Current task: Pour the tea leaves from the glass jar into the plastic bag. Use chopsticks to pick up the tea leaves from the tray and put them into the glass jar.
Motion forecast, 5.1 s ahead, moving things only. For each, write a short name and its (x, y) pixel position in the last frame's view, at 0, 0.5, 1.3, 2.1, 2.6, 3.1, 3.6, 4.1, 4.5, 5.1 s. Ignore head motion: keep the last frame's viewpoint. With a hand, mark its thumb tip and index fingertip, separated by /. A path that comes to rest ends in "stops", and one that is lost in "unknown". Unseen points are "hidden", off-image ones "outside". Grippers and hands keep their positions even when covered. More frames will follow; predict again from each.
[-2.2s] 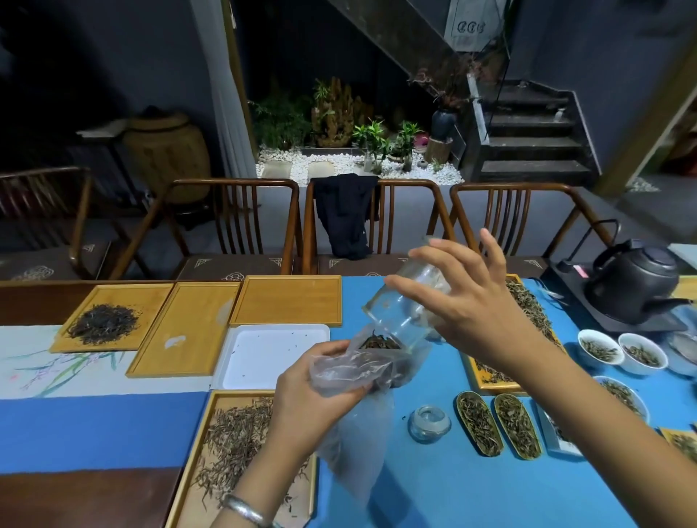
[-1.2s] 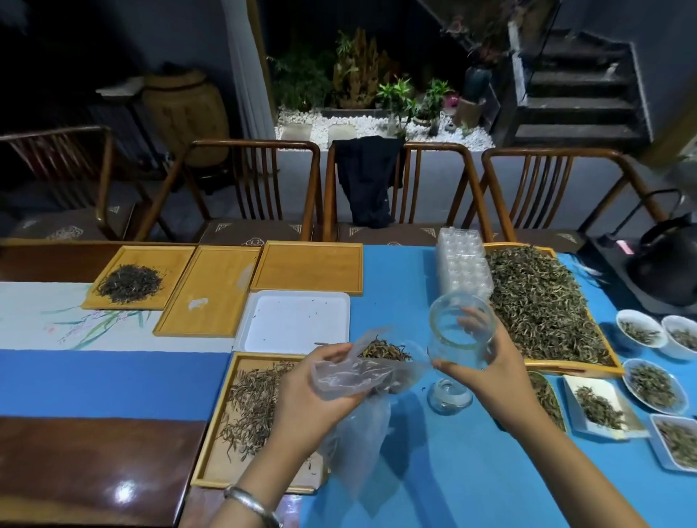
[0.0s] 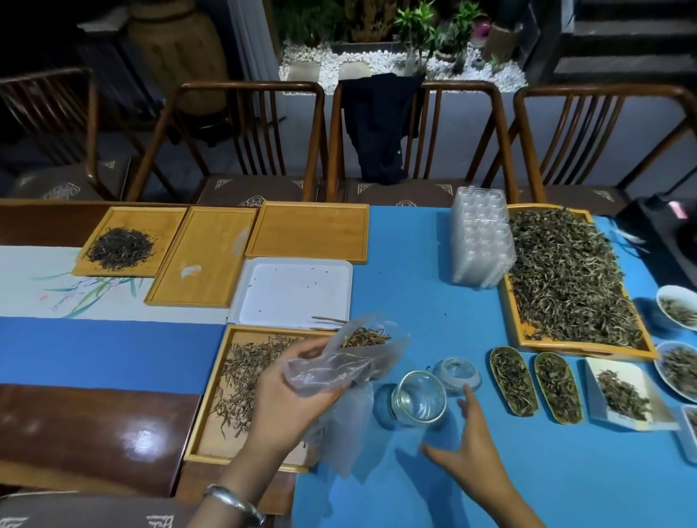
translucent plastic bag: (343, 385) (361, 368) (312, 384) (338, 363) (290, 360) (99, 405) (22, 404) (154, 373) (156, 374) (159, 367)
left hand: (351, 386)/(331, 345) (370, 368)/(344, 322) (210, 377)/(249, 325) (236, 351)/(235, 350) (171, 361)/(166, 363) outside outside (123, 373)/(116, 361) (124, 377)/(122, 388) (112, 383)/(115, 372)
right hand: (422, 455)/(460, 389) (370, 370)/(384, 337) (347, 330)/(317, 328) (407, 307)/(386, 301) (369, 300)/(352, 302) (170, 353)/(163, 348) (93, 361)/(81, 366) (191, 343)/(195, 342) (191, 364)/(190, 360) (255, 359)/(255, 350)

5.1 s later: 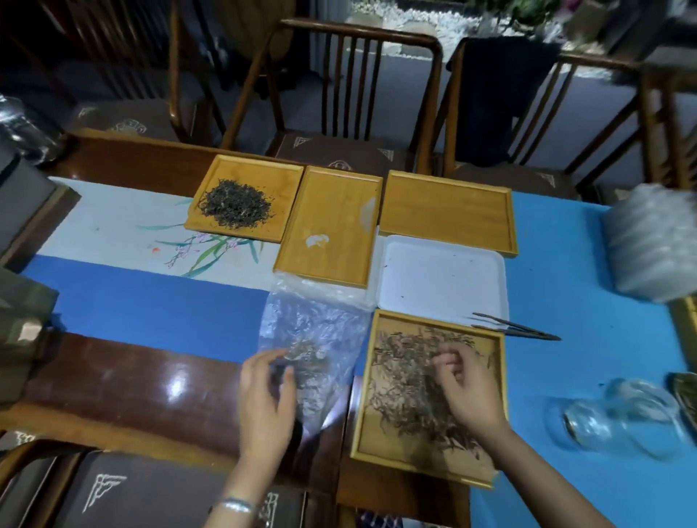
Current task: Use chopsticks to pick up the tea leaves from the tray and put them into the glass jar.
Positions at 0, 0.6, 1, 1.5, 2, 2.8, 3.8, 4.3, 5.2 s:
deep square wooden tray: (430, 394) (430, 393) (430, 395) (448, 384) (576, 353) (579, 335) (582, 342) (581, 333) (575, 327)
wooden chopstick-like tongs: (515, 328) (505, 326) (520, 340) (518, 363) (686, 331) outside (651, 410) (654, 416) outside
left hand: (286, 368)/(287, 355) (369, 379)/(363, 370) (370, 383)/(365, 374) (387, 369)/(384, 360) (507, 319)/(497, 314) (509, 324)/(512, 329) (525, 329)/(528, 331) (523, 319)/(525, 321) (519, 313)/(520, 314)
right hand: (439, 359)/(437, 348) (527, 337)/(530, 324) (529, 358)/(537, 367) (531, 393)/(543, 404) outside outside outside outside outside

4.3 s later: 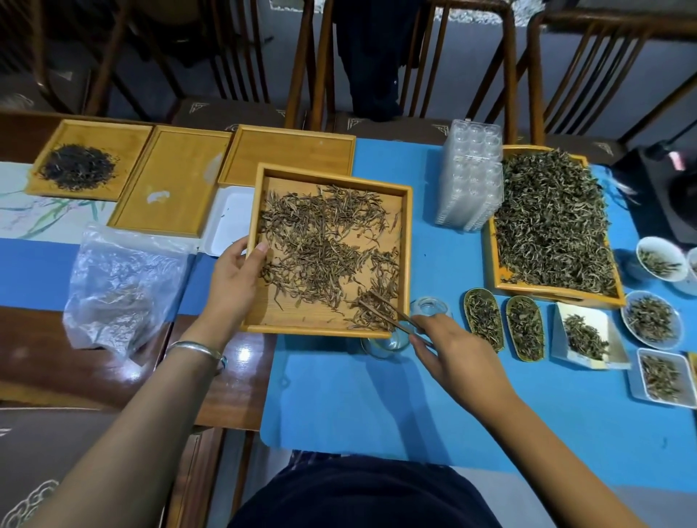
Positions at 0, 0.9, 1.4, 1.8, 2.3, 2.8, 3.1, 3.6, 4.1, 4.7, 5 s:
wooden chopstick-like tongs: (396, 319) (422, 328) (401, 283) (403, 332) (431, 346) (358, 287) (383, 312) (411, 347) (392, 321) (406, 336) (423, 345)
left hand: (263, 241)/(271, 243) (263, 236)/(271, 238) (263, 235)/(270, 235) (263, 235)/(271, 236) (264, 235)/(270, 237) (265, 234)/(269, 235) (265, 233)/(270, 232) stops
right hand: (412, 340)/(411, 321) (435, 356)/(438, 340) (403, 297)/(418, 304) (411, 364)/(423, 354) (437, 372)/(444, 363) (370, 308)/(376, 296) (391, 329)/(394, 313) (419, 369)/(421, 356) (405, 344)/(404, 329) (422, 350)/(421, 348) (439, 361)/(442, 368)

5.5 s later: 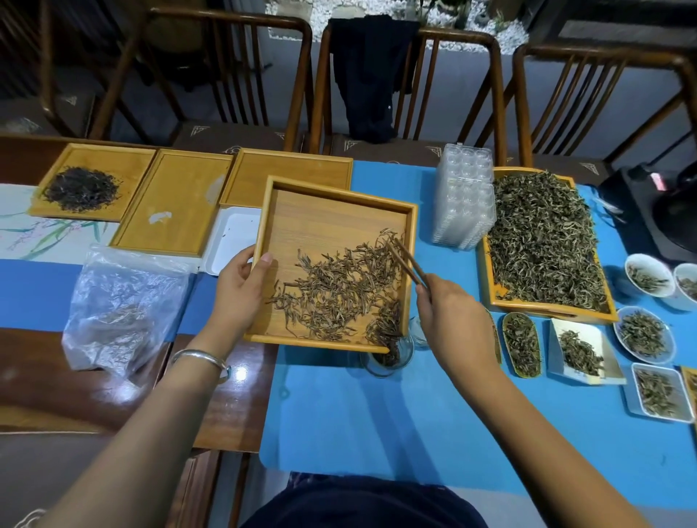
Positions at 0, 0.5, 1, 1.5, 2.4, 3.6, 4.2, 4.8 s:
deep square wooden tray: (333, 265) (335, 264) (333, 263) (336, 261) (340, 257) stops
wooden chopstick-like tongs: (412, 266) (409, 259) (406, 318) (407, 346) (345, 300) (425, 358) (416, 250) (402, 332)
left hand: (268, 253)/(271, 250) (269, 252)/(274, 246) (270, 252)/(273, 249) (271, 248)/(276, 244) (272, 242)/(275, 234) stops
right hand: (420, 286)/(429, 292) (418, 276)/(427, 284) (413, 338)/(420, 331) (420, 382)/(425, 368) (371, 327)/(375, 312) (436, 380)/(433, 372) (431, 275)/(430, 288) (401, 349)/(412, 362)

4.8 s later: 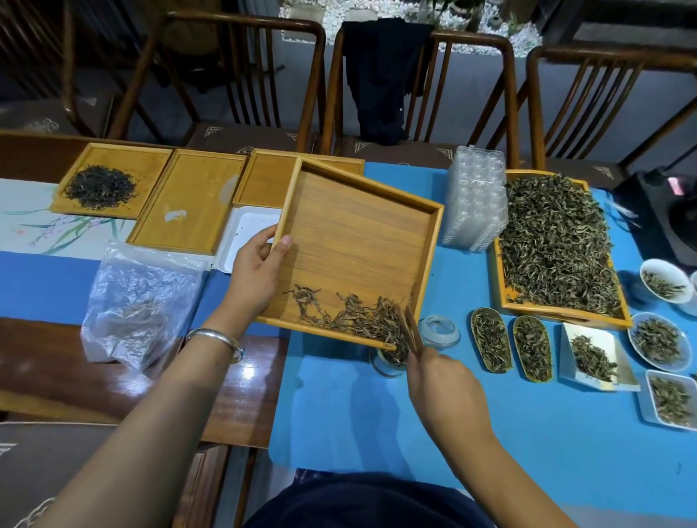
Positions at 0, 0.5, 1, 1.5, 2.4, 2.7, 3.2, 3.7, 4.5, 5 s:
deep square wooden tray: (353, 253) (355, 251) (356, 248) (356, 248) (358, 245) (357, 246) (359, 245) stops
wooden chopstick-like tongs: (413, 332) (415, 359) (420, 288) (408, 341) (315, 291) (334, 320) (388, 336) (428, 356) (306, 309) (407, 342)
left hand: (286, 237)/(289, 228) (288, 234)/(289, 226) (289, 232)/(288, 222) (289, 233)/(287, 223) (292, 230)/(294, 219) (290, 231)/(291, 220) (293, 227)/(294, 217) stops
right hand: (411, 349)/(422, 363) (421, 380)/(427, 391) (428, 303)/(437, 326) (420, 364)/(418, 377) (328, 303)/(337, 295) (348, 331)/(351, 320) (408, 349)/(404, 332) (443, 369)/(446, 370) (329, 319)/(330, 307) (422, 353)/(413, 331)

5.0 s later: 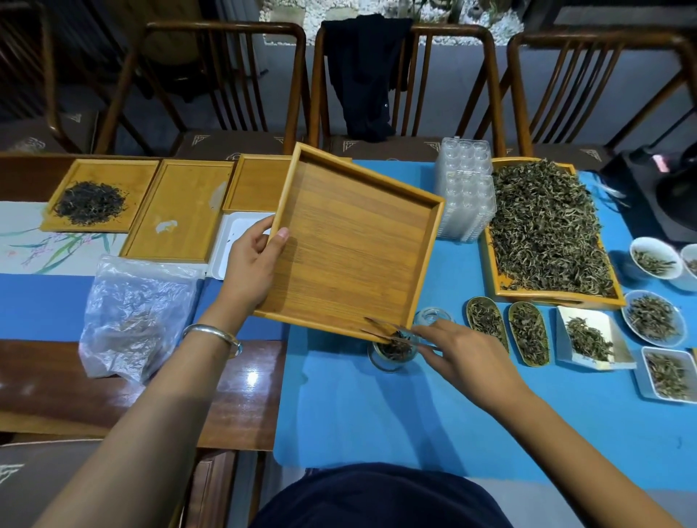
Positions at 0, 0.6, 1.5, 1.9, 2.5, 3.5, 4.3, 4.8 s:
clear glass jar: (393, 351) (393, 351) (393, 351) (393, 351) (393, 351) (393, 351) (383, 337) (378, 324)
deep square wooden tray: (352, 243) (340, 248) (254, 345) (262, 365) (266, 343) (252, 343) stops
wooden chopstick-like tongs: (402, 335) (444, 305) (308, 335) (303, 353) (304, 331) (358, 324) (432, 337) (387, 319)
left hand: (282, 229)/(285, 217) (270, 233)/(281, 231) (178, 341)/(192, 344) (193, 365)/(194, 349) (202, 336)/(199, 331) (307, 343)/(301, 318) (396, 361)/(386, 320) (391, 348)/(378, 305)
right hand: (417, 345)/(407, 324) (438, 326)/(445, 322) (316, 357)/(326, 373) (314, 377)/(318, 393) (310, 347)/(317, 368) (372, 351)/(365, 365) (445, 350)/(449, 345) (427, 329)/(409, 336)

